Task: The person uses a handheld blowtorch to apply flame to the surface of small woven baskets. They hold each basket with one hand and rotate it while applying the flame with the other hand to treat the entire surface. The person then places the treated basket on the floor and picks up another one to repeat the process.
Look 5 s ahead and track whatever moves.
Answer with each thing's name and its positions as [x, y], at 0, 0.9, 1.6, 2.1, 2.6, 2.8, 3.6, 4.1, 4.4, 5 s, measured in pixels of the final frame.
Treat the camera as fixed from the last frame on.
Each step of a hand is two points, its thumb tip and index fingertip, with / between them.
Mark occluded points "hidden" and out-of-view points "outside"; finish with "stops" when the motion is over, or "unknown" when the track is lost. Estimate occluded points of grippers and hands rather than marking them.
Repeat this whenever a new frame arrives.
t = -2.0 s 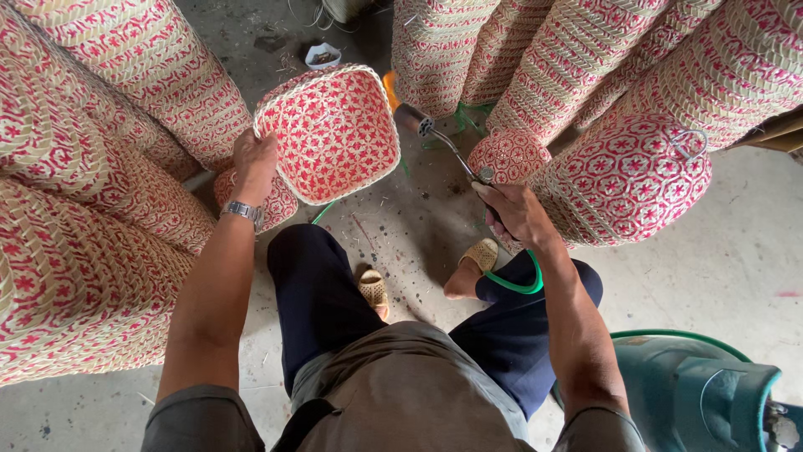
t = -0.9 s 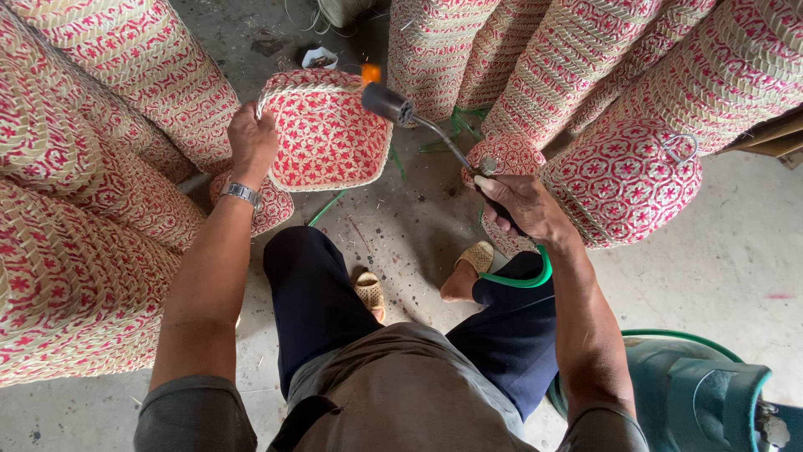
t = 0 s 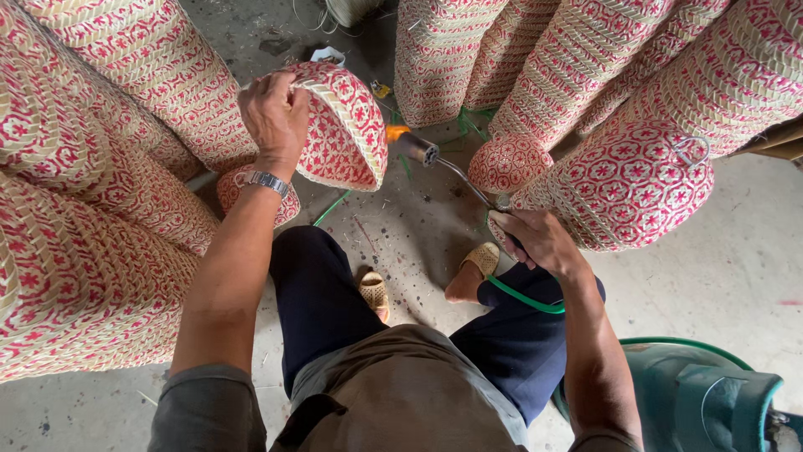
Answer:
red and cream woven basket: [336, 126] [321, 130] [351, 146] [324, 143] [312, 149] [305, 143] [297, 132] [288, 109] stops
gas blowtorch with green hose: [467, 181] [429, 180] [448, 146] [459, 141] [446, 140] [455, 141] [458, 142] [449, 163] [438, 169] [442, 155]
left hand: [298, 81]/[294, 76] [329, 140]/[318, 117] [306, 152]/[308, 147] [259, 144]/[267, 152] [241, 146]/[246, 153] [225, 147]/[236, 152] [232, 157]/[253, 141] [234, 156]/[257, 136] [230, 148]/[250, 132] [220, 128]/[232, 148]
right hand: [499, 214]/[502, 240] [465, 218]/[463, 217] [486, 201]/[469, 176] [502, 166]/[516, 202] [499, 164]/[513, 197] [504, 172]/[520, 205] [500, 178]/[511, 210] [480, 196]/[488, 223] [471, 204]/[478, 229] [480, 192]/[490, 220]

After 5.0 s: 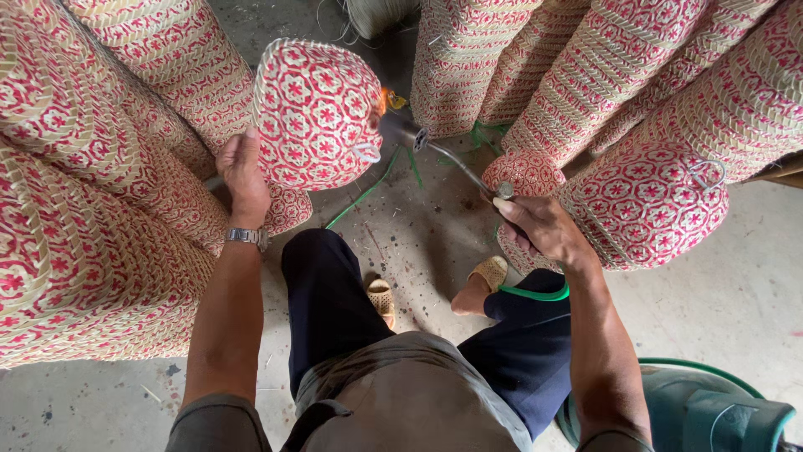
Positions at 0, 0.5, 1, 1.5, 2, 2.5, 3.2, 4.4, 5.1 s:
red and cream woven basket: [316, 116] [331, 136] [342, 131] [323, 119] [319, 113] [314, 104] [292, 92] [333, 112] [318, 105]
gas blowtorch with green hose: [464, 167] [475, 147] [460, 149] [445, 184] [451, 198] [460, 160] [457, 187] [438, 185] [466, 187]
left hand: [249, 130]/[259, 151] [275, 136]/[282, 146] [293, 145]/[299, 152] [283, 146]/[292, 137] [258, 147]/[273, 138] [245, 117]/[256, 118] [238, 141]/[255, 121] [296, 131]/[305, 131] [250, 139]/[265, 134]
right hand: [501, 204]/[508, 233] [508, 175]/[522, 209] [494, 188]/[497, 192] [478, 224]/[485, 227] [486, 218]/[485, 218] [507, 194]/[513, 216] [494, 227]/[489, 219] [481, 212]/[489, 225] [508, 219]/[519, 244]

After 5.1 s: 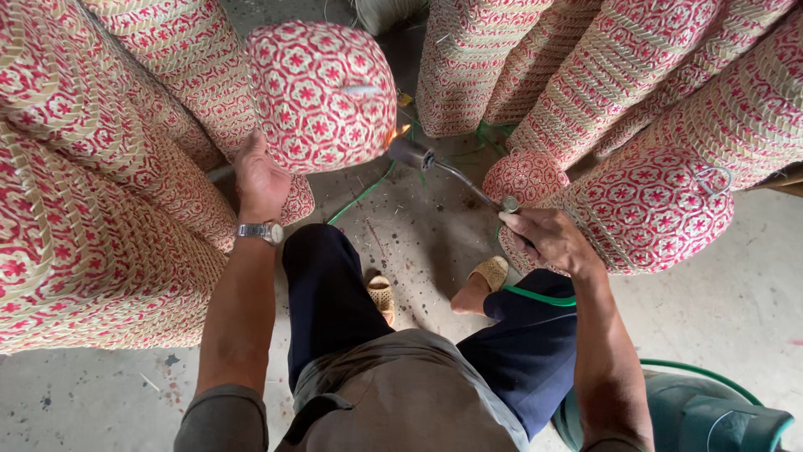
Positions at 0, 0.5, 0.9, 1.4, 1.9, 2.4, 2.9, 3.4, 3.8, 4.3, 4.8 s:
red and cream woven basket: [321, 97] [354, 120] [322, 105] [285, 185] [305, 238] [269, 203] [267, 201] [261, 199] [264, 204] [264, 209] [273, 202]
gas blowtorch with green hose: [469, 183] [493, 121] [476, 167] [528, 125] [492, 135] [470, 131] [476, 138] [474, 143] [473, 149] [466, 150] [471, 155]
left hand: [252, 130]/[267, 125] [282, 128]/[295, 131] [277, 141]/[284, 133] [236, 210]/[239, 198] [257, 234]/[261, 230] [242, 236]/[247, 243] [230, 224]/[239, 226] [274, 204]/[248, 193] [253, 199]/[252, 197] [275, 210]/[243, 195] [282, 220]/[240, 207]
right hand: [510, 216]/[521, 242] [529, 157]/[538, 192] [517, 201]/[512, 200] [547, 170]/[543, 189] [502, 189]/[511, 205] [477, 181]/[487, 198] [483, 189]/[484, 182] [484, 191]/[484, 187] [483, 195]/[484, 188] [477, 195]/[477, 187] [482, 201]/[485, 201]

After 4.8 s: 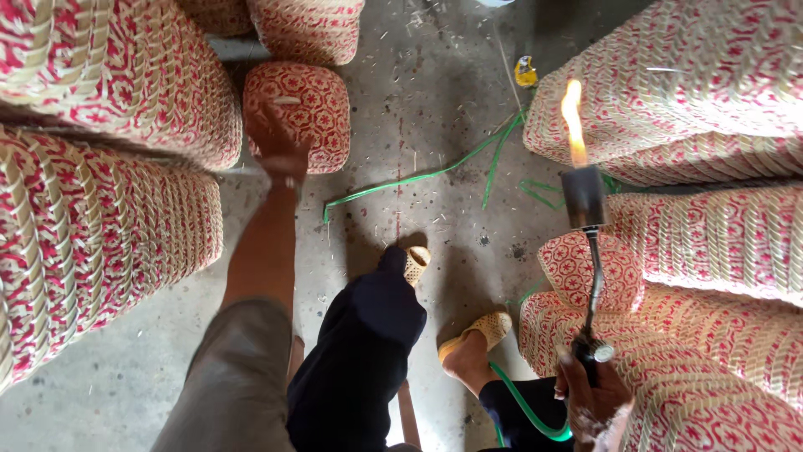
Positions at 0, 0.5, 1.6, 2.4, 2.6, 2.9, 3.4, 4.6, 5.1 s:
red and cream woven basket: [590, 270] [590, 270] [590, 270] [590, 270] [579, 275] [551, 268] [538, 169] [553, 131] [588, 175]
gas blowtorch with green hose: [596, 284] [572, 305] [715, 398] [708, 379] [714, 379] [720, 370] [681, 398] outside outside
left hand: [311, 141]/[267, 99] [311, 307]/[310, 284] [546, 353]/[559, 339] [596, 266]/[603, 229] [593, 264]/[594, 228] [544, 242]/[540, 243] [466, 155]/[477, 156] [454, 44]/[476, 60] [527, 72]/[546, 83]
right hand: [564, 352]/[565, 351] [543, 380]/[546, 371] outside/[655, 441] outside/[690, 432] outside/[692, 433] [669, 446]/[688, 428] outside/[645, 444] outside outside

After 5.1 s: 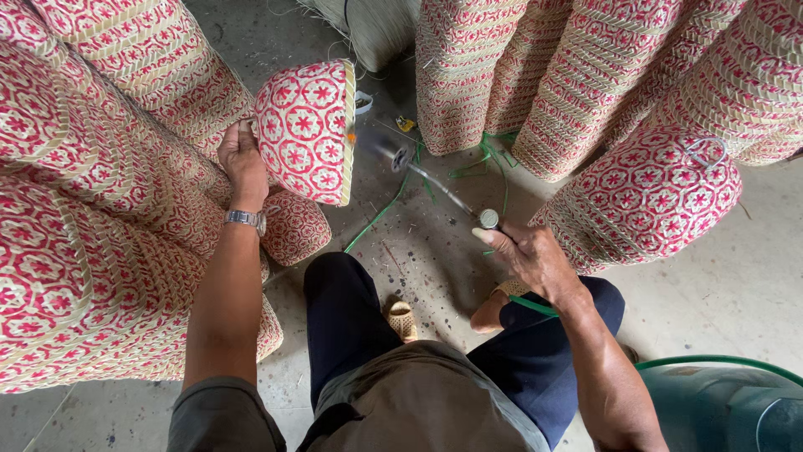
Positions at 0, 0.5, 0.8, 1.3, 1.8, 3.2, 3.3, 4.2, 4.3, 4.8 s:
red and cream woven basket: [305, 132] [307, 160] [309, 175] [316, 177] [324, 174] [297, 143] [308, 144] [424, 223] [424, 225] [375, 193]
gas blowtorch with green hose: [445, 191] [467, 163] [467, 171] [461, 160] [464, 160] [460, 195] [470, 173] [488, 164] [479, 163] [474, 189]
left hand: [244, 123]/[259, 121] [247, 131]/[258, 121] [253, 147]/[264, 137] [256, 157]/[277, 152] [262, 180]/[291, 170] [262, 186]/[269, 180] [273, 193]/[286, 183] [340, 224]/[366, 215] [362, 240]/[374, 229] [347, 234]/[341, 216]
right hand: [483, 239]/[496, 244] [509, 213]/[516, 233] [508, 213]/[518, 230] [502, 205]/[516, 227] [498, 199]/[509, 213] [490, 233]/[503, 254] [479, 226]/[491, 246] [483, 220]/[498, 225] [481, 220]/[496, 223] [506, 227]/[515, 226]

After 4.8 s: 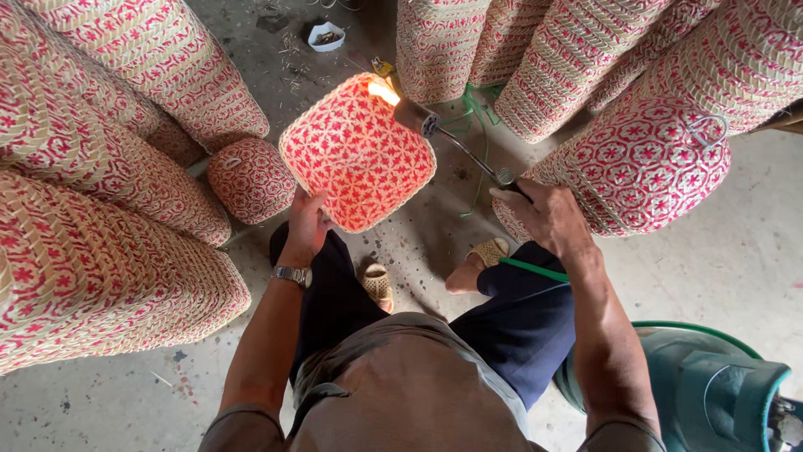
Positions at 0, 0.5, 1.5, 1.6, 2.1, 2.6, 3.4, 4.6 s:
red and cream woven basket: [358, 152] [327, 128] [378, 140] [376, 140] [367, 147] [356, 151] [419, 184] [386, 166]
gas blowtorch with green hose: [469, 152] [453, 168] [396, 170] [388, 176] [402, 159] [410, 159] [486, 120] [414, 169]
left hand: [324, 194]/[316, 173] [310, 181]/[297, 166] [349, 194]/[347, 179] [349, 194]/[348, 181] [354, 198]/[347, 186] [362, 204]/[346, 191] [342, 202]/[335, 186] [363, 210]/[352, 193]
right hand: [501, 196]/[511, 194] [483, 216]/[489, 208] [426, 213]/[433, 213] [426, 214]/[432, 213] [428, 203]/[434, 191] [424, 204]/[437, 203] [478, 184]/[491, 176] [437, 219]/[444, 204]

